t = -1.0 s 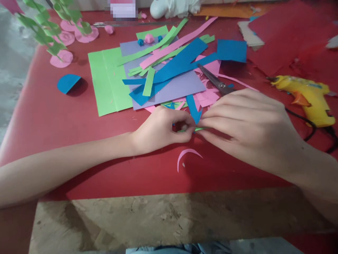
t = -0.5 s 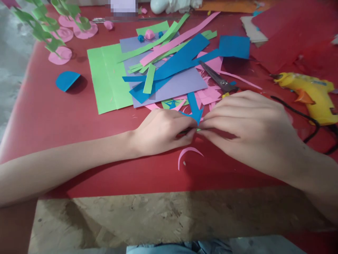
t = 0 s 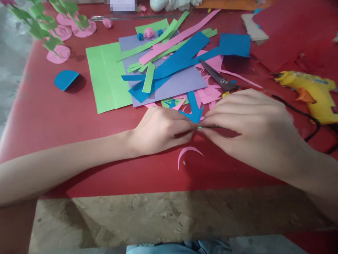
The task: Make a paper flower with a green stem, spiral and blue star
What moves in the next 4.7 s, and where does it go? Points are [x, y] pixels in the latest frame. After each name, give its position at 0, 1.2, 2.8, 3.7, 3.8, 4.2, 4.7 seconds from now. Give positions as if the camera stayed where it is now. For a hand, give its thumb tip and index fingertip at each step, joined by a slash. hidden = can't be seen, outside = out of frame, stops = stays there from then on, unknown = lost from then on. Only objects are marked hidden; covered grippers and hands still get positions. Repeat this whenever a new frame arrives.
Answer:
thin green paper stem: [199, 127] [197, 124] [202, 118] [197, 122] [197, 122] [199, 119] [212, 119]
left hand: [193, 131]/[195, 130] [193, 126]/[193, 128] [196, 123]/[193, 125] [198, 129]/[203, 127] [196, 127]/[203, 127] [196, 121]/[203, 122] [197, 123]/[205, 122]
right hand: [204, 121]/[203, 126] [206, 120]/[206, 120] [213, 111]/[211, 111] unknown

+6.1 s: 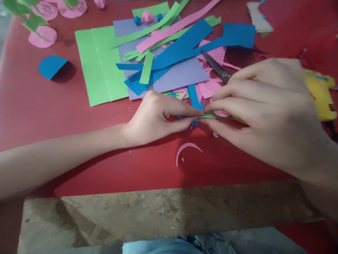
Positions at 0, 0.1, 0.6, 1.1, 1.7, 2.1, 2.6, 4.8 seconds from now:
thin green paper stem: [214, 116] [214, 117] [214, 118] [214, 113] [225, 119] [224, 120] [223, 116] [201, 108]
left hand: [197, 119]/[205, 122] [198, 120]/[205, 121] [197, 118]/[195, 123] [191, 116]/[189, 119] [194, 120]/[192, 124] [193, 120]/[192, 124] [193, 118]/[192, 123] [190, 111]/[189, 115]
right hand: [206, 115]/[213, 113] [206, 114]/[212, 114] [209, 112]/[211, 117] [241, 83]/[244, 87] [250, 69]/[259, 91] [251, 72]/[243, 79] [304, 98]/[309, 93] unknown

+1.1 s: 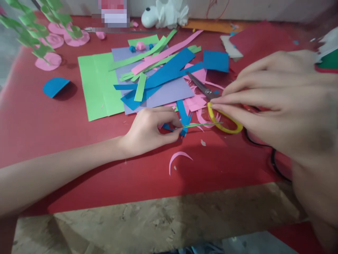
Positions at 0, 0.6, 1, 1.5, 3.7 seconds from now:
thin green paper stem: [198, 125] [207, 131] [207, 131] [206, 128] [187, 121]
right hand: [215, 102]/[219, 105] [224, 89]/[234, 106] [225, 92]/[221, 96] [276, 109]/[279, 105] unknown

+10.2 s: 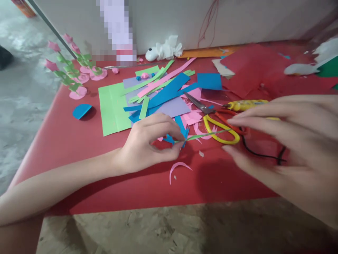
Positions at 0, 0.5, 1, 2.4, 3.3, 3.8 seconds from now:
thin green paper stem: [203, 135] [215, 148] [211, 151] [228, 153] [228, 151] [227, 154]
left hand: [180, 139]/[181, 145] [184, 144]/[191, 158] [185, 145]/[189, 156] [180, 146]/[187, 154] [179, 148]/[188, 162] [175, 147]/[185, 156]
right hand: [231, 138]/[235, 120] [213, 147]/[206, 145] [214, 156]/[211, 146] [258, 171]/[241, 157] [213, 154]/[213, 142] [219, 166]/[211, 150]

